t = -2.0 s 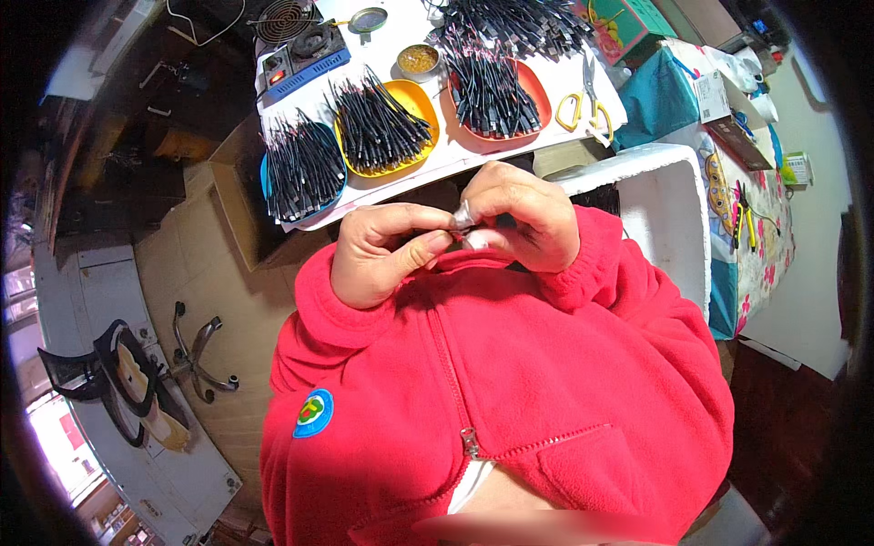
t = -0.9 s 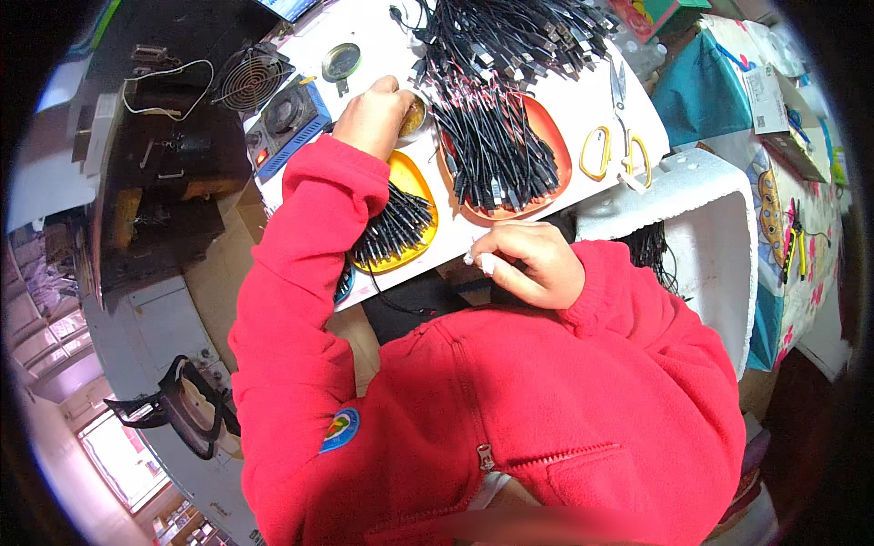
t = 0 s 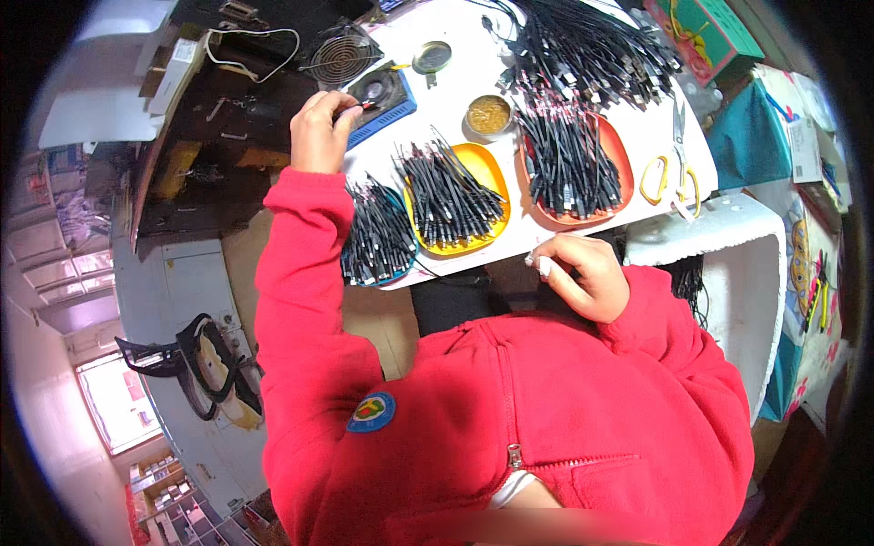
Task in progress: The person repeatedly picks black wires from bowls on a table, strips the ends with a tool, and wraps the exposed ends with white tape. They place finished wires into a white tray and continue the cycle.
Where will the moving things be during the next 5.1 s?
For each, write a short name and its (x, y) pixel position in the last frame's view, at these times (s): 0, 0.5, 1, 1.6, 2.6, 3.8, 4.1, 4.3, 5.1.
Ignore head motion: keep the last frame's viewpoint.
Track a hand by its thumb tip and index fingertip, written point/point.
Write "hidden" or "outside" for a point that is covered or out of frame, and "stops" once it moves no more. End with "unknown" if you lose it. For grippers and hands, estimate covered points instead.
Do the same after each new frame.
bunch of joined black wires: (426, 270) (417, 283) (413, 285) (437, 262) (674, 300) hidden hidden hidden hidden
left hand: (355, 109)/(351, 102) (361, 94)/(358, 89) (364, 94)/(360, 88) (432, 240)/(432, 222) (402, 260)/(405, 252) (347, 215)/(345, 222) (336, 218)/(337, 204) (347, 219)/(359, 207) (411, 258)/(419, 256)
right hand: (546, 268)/(539, 261) (543, 260)/(538, 256) (548, 257)/(542, 254) (509, 307)/(499, 269) (683, 292)/(683, 304) (479, 166)/(490, 169) (475, 164)/(490, 162) (470, 164)/(487, 161) (470, 290)/(484, 282)

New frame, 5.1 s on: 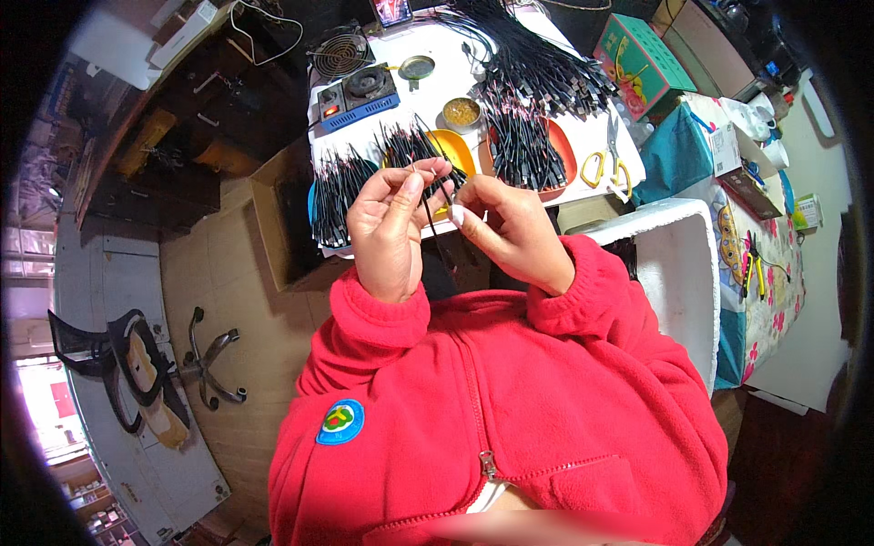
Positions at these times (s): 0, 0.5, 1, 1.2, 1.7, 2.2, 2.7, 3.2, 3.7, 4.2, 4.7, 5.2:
bunch of short black wires: (430, 216) (441, 212) (450, 192) (455, 201) (456, 205) (468, 212) (476, 188) (470, 199) (473, 214) (471, 214) (481, 200) (514, 203)
left hand: (413, 177)/(420, 175) (429, 183)/(436, 172) (448, 198)/(452, 195) (445, 203)/(447, 196) (447, 212)/(453, 212) (466, 223)/(468, 210) (474, 184)/(481, 180) (471, 182)/(481, 181) (473, 163)/(484, 160) (459, 172)/(468, 161) (481, 182)/(485, 185) (514, 204)/(523, 203)
right hand: (457, 214)/(467, 211) (463, 208)/(464, 204) (463, 189)/(465, 176) (472, 189)/(468, 184) (469, 196)/(460, 191) (478, 193)/(471, 184) (547, 141)/(555, 148) (546, 135)/(551, 143) (544, 119)/(552, 119) (476, 191)/(483, 186) (596, 153)/(593, 149) (543, 199)/(547, 186)

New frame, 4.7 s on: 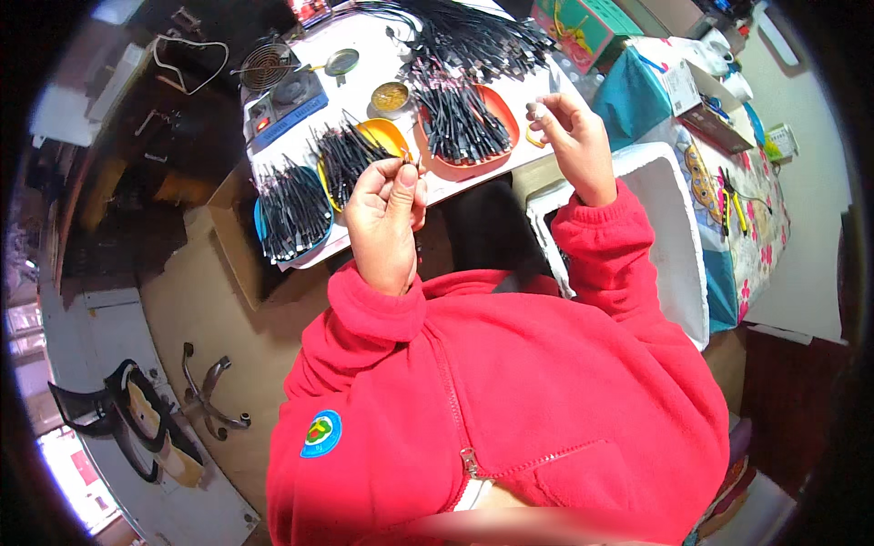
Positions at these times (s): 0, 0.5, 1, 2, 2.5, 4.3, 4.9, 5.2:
yellow-handled wire stripper: (733, 202) (733, 202) (733, 202) (586, 221) (468, 210) (466, 220) (504, 207) (712, 182)
bunch of short black wires: (412, 184) (447, 181) (470, 183) (419, 194) (383, 216) (381, 223) (396, 222) (433, 218)
left hand: (408, 166)/(415, 168) (447, 182)/(458, 179) (469, 177)/(480, 184) (442, 185)/(445, 183) (396, 210)/(403, 198) (392, 214)/(392, 207) (413, 210)/(423, 212) (421, 199)/(450, 199)
right hand: (535, 111)/(533, 107) (478, 171)/(479, 156) (647, 150)/(656, 134) (581, 278)/(567, 200) (499, 252)/(487, 178) (506, 261)/(491, 205) (540, 254)/(498, 231) (696, 186)/(708, 188)

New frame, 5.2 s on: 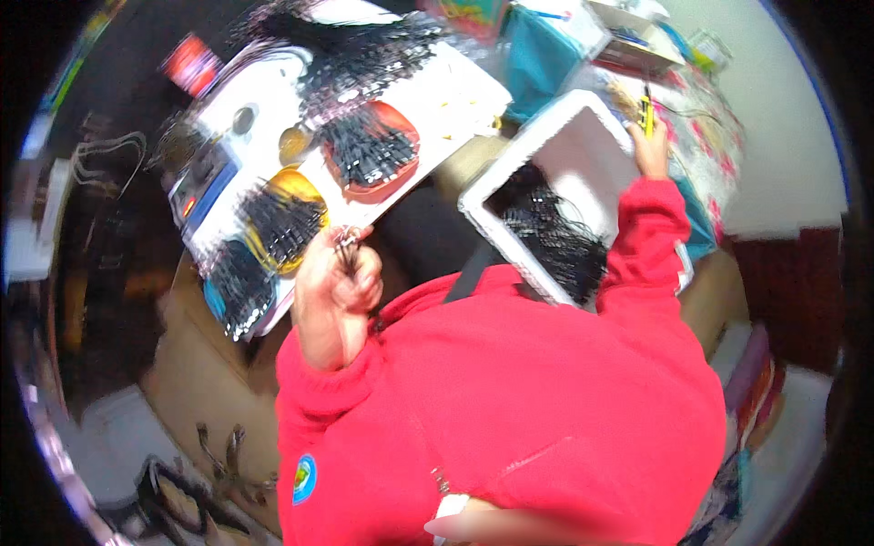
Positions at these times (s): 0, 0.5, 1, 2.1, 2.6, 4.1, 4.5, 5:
yellow-handled wire stripper: (646, 112) (666, 117) (675, 132) stops
bunch of short black wires: (350, 257) (376, 227) (358, 245) (355, 249) (363, 256) (347, 242) (345, 230) (330, 226)
left hand: (331, 243)/(362, 232) (370, 224)/(391, 221) (348, 250)/(371, 250) (356, 263)/(361, 245) (359, 259)/(379, 255) (341, 250)/(364, 245) (340, 234)/(358, 236) (327, 227)/(349, 230)
right hand: (630, 122)/(644, 118) (653, 116)/(669, 109) (382, 234)/(353, 213) (384, 237)/(375, 228) (372, 232)/(369, 222) (349, 225)/(334, 217) (353, 140)/(352, 138) (324, 61)/(328, 54)

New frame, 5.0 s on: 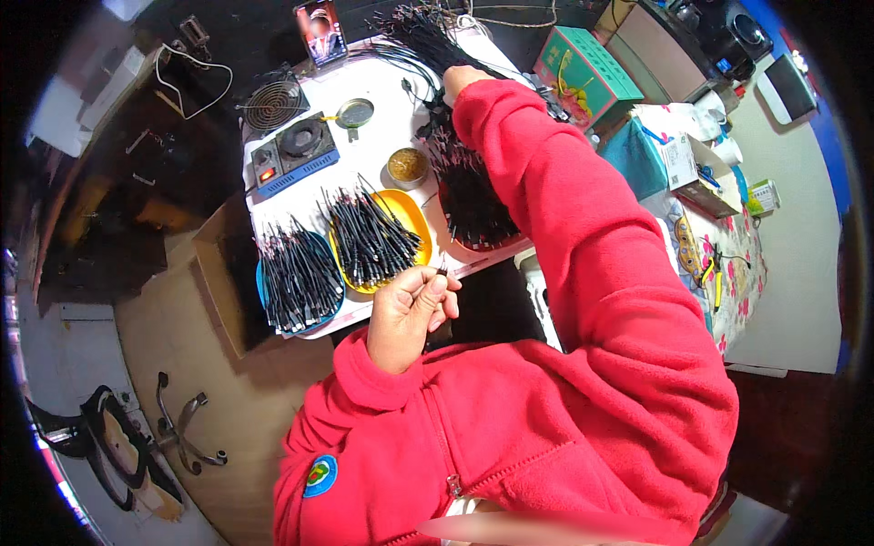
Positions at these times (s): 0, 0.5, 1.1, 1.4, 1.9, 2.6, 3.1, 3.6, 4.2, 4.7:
smartphone: (321, 33) (321, 33) (321, 33) (321, 33) (362, 52) (357, 50) (322, 27) (313, 38) stops
bunch of short black wires: (440, 277) (406, 255) (413, 184) (239, 334) (236, 320) (241, 292) (247, 286) (270, 280) (374, 342) (344, 336)
long black USB cable: hidden (456, 73) (476, 295) (333, 408) (248, 214) (255, 196) (263, 186) (271, 186) (377, 225) (408, 282)
left hand: (439, 277)/(454, 286) (403, 255)/(424, 264) (387, 140)/(413, 146) (218, 346)/(250, 378) (223, 333)/(245, 347) (229, 302)/(249, 313) (230, 296)/(254, 310) (259, 291)/(285, 300) (366, 347)/(388, 357) (329, 318)/(358, 318)
right hand: (452, 94)/(456, 88) (447, 72)/(459, 78) (515, 337)/(516, 348) (480, 98)/(465, 106) (385, 64)/(380, 68) (371, 56)/(369, 58) (337, 25)/(339, 24) (355, 9)/(358, 5) (381, 200)/(372, 224) (417, 286)/(407, 296)

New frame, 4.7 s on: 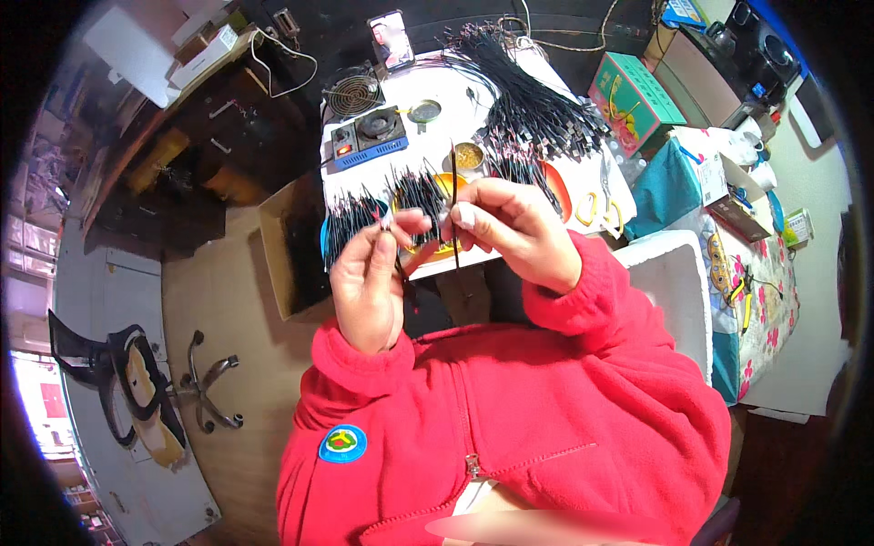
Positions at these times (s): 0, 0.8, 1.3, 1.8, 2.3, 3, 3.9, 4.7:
bunch of short black wires: (396, 253) (451, 244) (470, 254) (480, 267) (490, 281) (490, 283) (496, 297) (498, 306)
left hand: (387, 235)/(410, 240) (447, 251)/(462, 260) (465, 259)/(477, 261) (469, 270)/(482, 271) (481, 286)/(497, 294) (489, 291)/(500, 294) (487, 303)/(492, 315) (487, 320)/(484, 316)
right hand: (461, 213)/(452, 226) (489, 257)/(486, 246) (490, 252)/(487, 243) (492, 274)/(497, 263) (506, 274)/(494, 264) (499, 273)/(482, 258) (529, 287)/(522, 260) (508, 305)/(505, 305)

